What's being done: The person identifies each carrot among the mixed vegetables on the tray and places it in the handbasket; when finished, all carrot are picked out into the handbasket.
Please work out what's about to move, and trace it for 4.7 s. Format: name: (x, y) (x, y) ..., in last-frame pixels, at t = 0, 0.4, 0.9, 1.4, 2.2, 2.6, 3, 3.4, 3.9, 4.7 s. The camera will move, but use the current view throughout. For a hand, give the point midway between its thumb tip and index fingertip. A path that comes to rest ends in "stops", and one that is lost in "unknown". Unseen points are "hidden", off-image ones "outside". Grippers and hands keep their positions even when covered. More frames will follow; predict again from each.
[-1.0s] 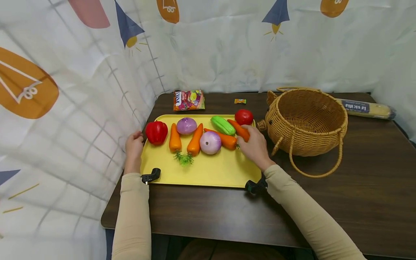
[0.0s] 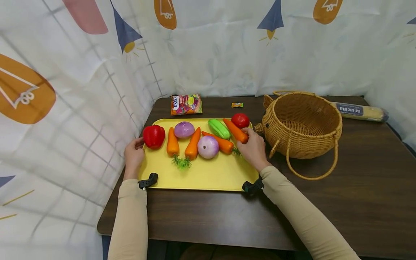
orange carrot with green leaves: (237, 131) (234, 118) (245, 101) (236, 109) (233, 108) (241, 108) (259, 104) (274, 100) (297, 98) (307, 106)
right hand: (234, 135) (233, 123) (245, 108) (238, 114) (236, 114) (243, 113) (259, 108) (274, 104) (300, 102) (312, 106)

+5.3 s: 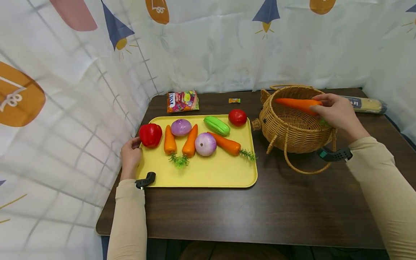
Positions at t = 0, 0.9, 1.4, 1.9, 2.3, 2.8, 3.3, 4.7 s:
orange carrot with green leaves: (301, 105) (295, 107) (294, 124) stops
right hand: (308, 101) (300, 100) (300, 98) (283, 97) (257, 108) (229, 130) (227, 138) (225, 143)

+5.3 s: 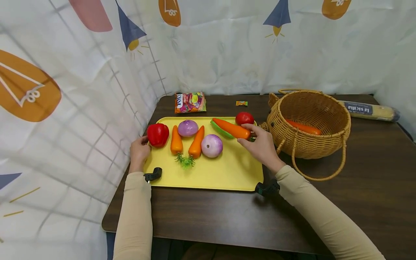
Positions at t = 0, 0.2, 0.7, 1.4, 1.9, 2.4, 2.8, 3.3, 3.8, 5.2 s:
orange carrot with green leaves: (233, 129) (235, 125) (244, 117) (279, 104) (302, 100) (310, 105) (312, 105) (306, 108) (288, 116) (288, 116)
right hand: (234, 134) (237, 129) (248, 121) (286, 107) (311, 102) (319, 104) (320, 105) (313, 107) (314, 105) (248, 116)

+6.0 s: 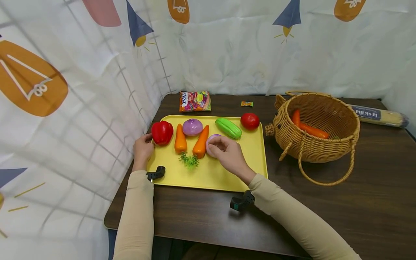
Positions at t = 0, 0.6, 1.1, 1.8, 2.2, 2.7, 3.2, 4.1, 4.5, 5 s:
orange carrot with green leaves: (201, 142) (201, 142) (202, 140) (201, 139) (201, 140) (202, 144) (210, 139) (239, 124) (256, 113) (284, 103)
round pale purple onion: (214, 144) (214, 144) (220, 140) (225, 137) stops
right hand: (202, 146) (189, 151) (190, 148) (190, 143) (191, 143) (193, 148) (204, 144) (241, 127) (261, 115) (293, 104)

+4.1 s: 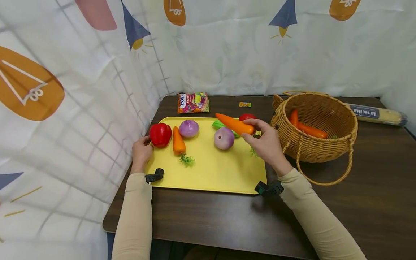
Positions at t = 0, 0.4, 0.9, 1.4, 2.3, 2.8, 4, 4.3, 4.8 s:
orange carrot with green leaves: (236, 125) (253, 114) (281, 103) (308, 99) (319, 111) (307, 111) (297, 120) stops
right hand: (239, 128) (258, 116) (290, 105) (318, 101) (329, 109) (314, 108) (297, 105) (270, 113) (217, 135)

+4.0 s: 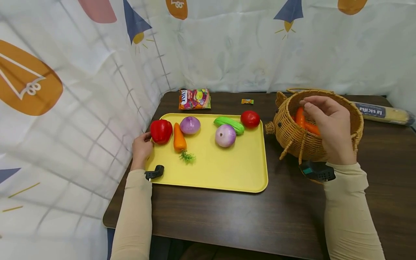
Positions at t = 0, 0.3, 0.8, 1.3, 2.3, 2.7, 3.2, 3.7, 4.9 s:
orange carrot with green leaves: (179, 139) (179, 139) (179, 139) (179, 139) (179, 136) (179, 136) (182, 137) (190, 140) (226, 127)
right hand: (301, 103) (273, 111) (218, 132) (182, 143) (170, 142) (171, 142) (178, 142) (188, 143) (231, 129)

